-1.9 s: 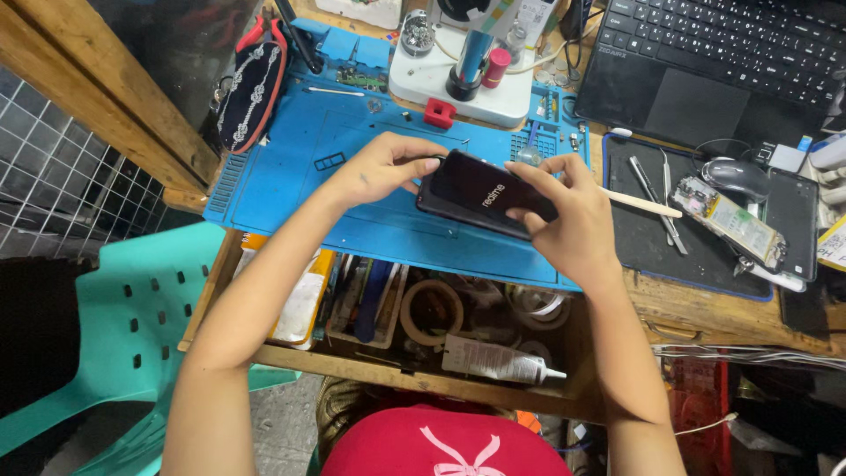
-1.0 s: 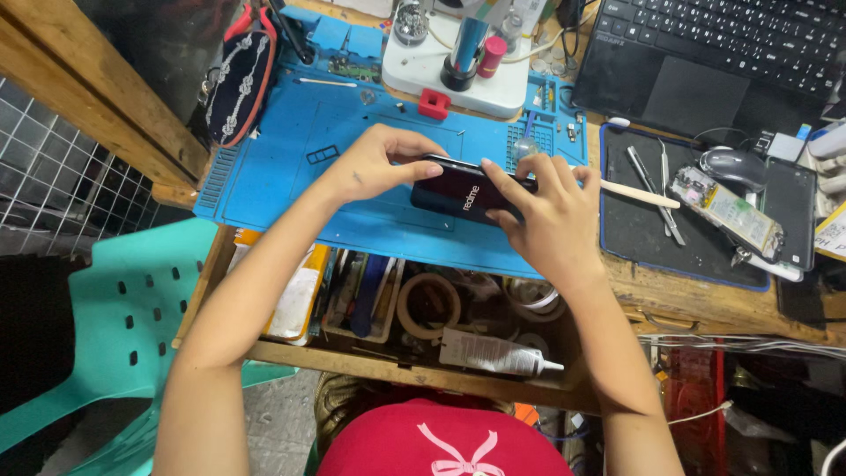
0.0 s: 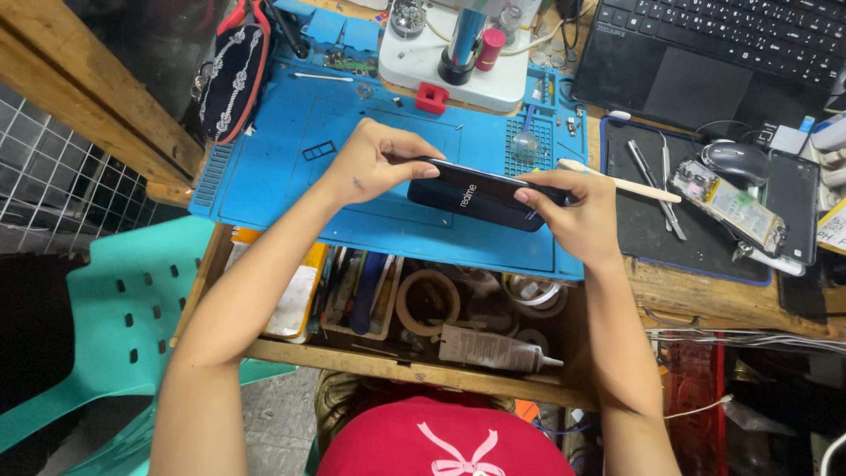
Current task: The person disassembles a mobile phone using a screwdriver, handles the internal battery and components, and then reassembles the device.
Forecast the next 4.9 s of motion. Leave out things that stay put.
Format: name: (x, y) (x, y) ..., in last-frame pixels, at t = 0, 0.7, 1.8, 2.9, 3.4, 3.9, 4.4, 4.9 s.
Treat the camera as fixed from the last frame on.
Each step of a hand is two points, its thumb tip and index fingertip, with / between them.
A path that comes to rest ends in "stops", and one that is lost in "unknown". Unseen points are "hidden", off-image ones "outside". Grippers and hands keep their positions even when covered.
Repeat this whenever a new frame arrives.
black Realme smartphone: (481, 196) (478, 199) (476, 203) (489, 201) (508, 201) (512, 198) (512, 199) (499, 189)
left hand: (432, 172)/(438, 161) (455, 191)/(457, 178) (471, 196)/(468, 187) (495, 189)/(485, 185) (513, 197)/(511, 187) (518, 196)/(513, 188) (526, 195)/(519, 190) (530, 186)/(532, 171)
right hand: (517, 194)/(521, 176) (506, 201)/(509, 182) (482, 199)/(487, 188) (506, 196)/(510, 177) (523, 199)/(528, 183) (536, 201)/(534, 185) (533, 205)/(536, 186) (547, 205)/(556, 189)

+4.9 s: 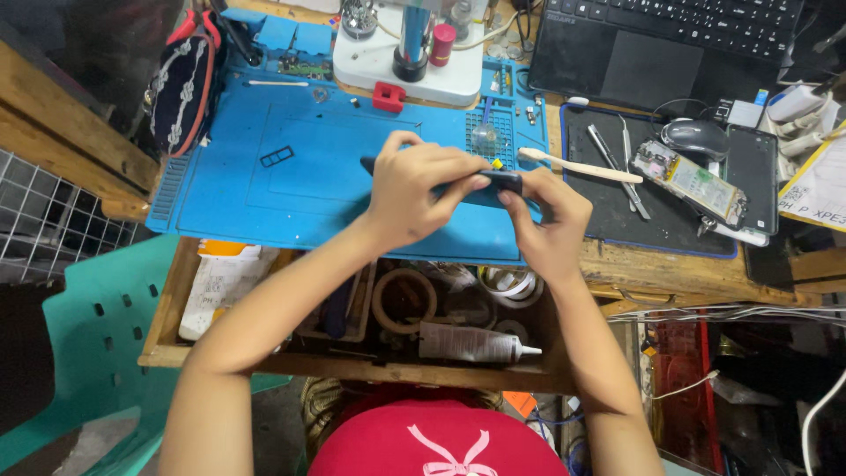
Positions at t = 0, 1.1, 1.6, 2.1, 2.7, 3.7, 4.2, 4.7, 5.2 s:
black Realme smartphone: (456, 185) (469, 231) (449, 230) (443, 250) (430, 198) (457, 211) (462, 196) stops
left hand: (483, 180)/(483, 165) (472, 235)/(466, 216) (456, 240)/(440, 207) (456, 262)/(439, 237) (388, 201)/(388, 157) (429, 218)/(423, 193) (432, 203)/(433, 184) (454, 213)/(455, 195) (449, 214)/(445, 201)
right hand: (506, 197)/(513, 180) (483, 233)/(486, 213) (466, 242)/(470, 211) (464, 245)/(468, 218) (477, 213)/(473, 196) (488, 217)/(495, 200) (517, 210)/(523, 195) (497, 209)/(511, 189) (488, 205)/(499, 191)

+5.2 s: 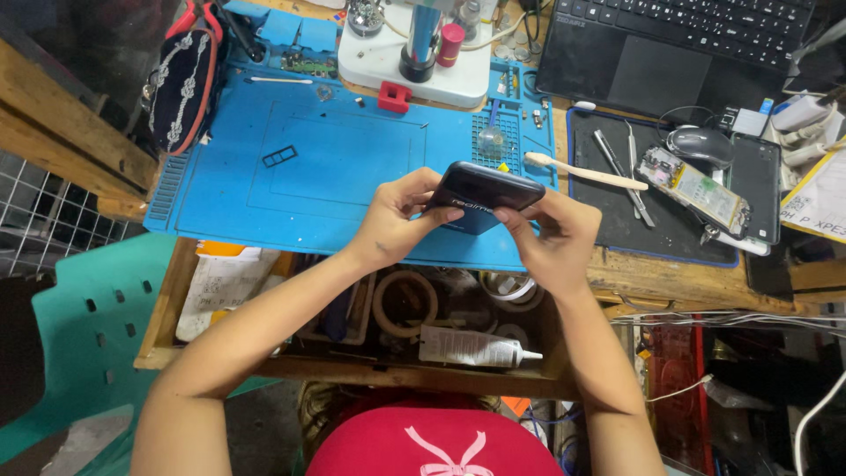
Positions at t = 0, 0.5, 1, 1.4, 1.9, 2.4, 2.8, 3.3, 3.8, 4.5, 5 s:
black Realme smartphone: (477, 198) (482, 200) (505, 179) (511, 177) (489, 211) (474, 233) (468, 231) (467, 227) (460, 243) (454, 241) (460, 190)
small black SIM card tray: (280, 156) (280, 156) (280, 154) (280, 153) (308, 145) (415, 180) (413, 180) (417, 181) hidden hidden hidden
left hand: (458, 215)/(455, 201) (458, 216)/(455, 203) (354, 170)/(346, 144) (296, 164)/(281, 150) (330, 152)/(325, 132) (401, 182)/(398, 168) (399, 177)/(397, 171) (402, 181)/(398, 176) (417, 200)/(419, 176) (419, 195)/(445, 187) (416, 177)/(444, 164)
right hand: (498, 207)/(510, 193) (517, 194)/(524, 172) (493, 201)/(501, 183) (513, 193)/(514, 178) (501, 218)/(487, 198) (483, 237)/(470, 211) (476, 240)/(469, 213) (475, 237)/(471, 210) (469, 249)/(463, 222) (462, 249)/(457, 223) (463, 205)/(479, 161)

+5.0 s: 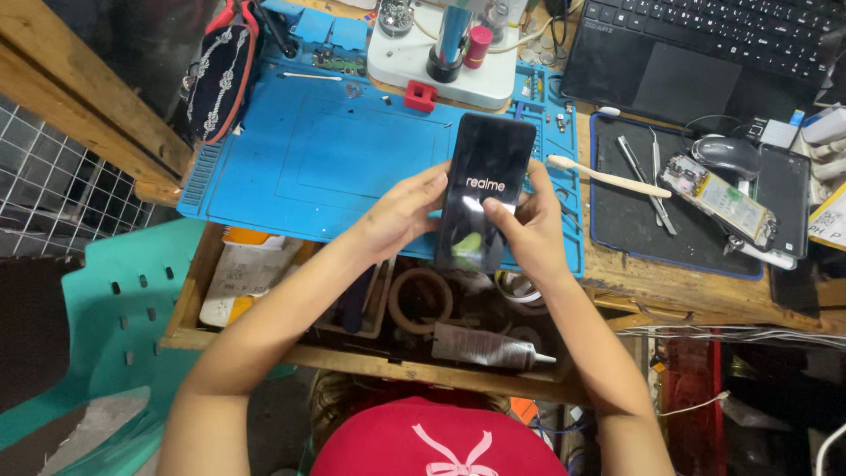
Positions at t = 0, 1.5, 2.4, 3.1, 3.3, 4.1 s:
black Realme smartphone: (484, 190) (494, 168) (493, 167) (482, 72) stops
left hand: (441, 176)/(468, 164) (462, 209)/(465, 164) (452, 227)/(463, 161) (383, 170)/(398, 143) (322, 227)/(353, 200) (419, 259)/(433, 242)
right hand: (486, 204)/(504, 162) (514, 198)/(536, 141) (494, 230)/(508, 171) (493, 111)/(500, 106) (489, 107)/(494, 99) (482, 124)/(490, 102)

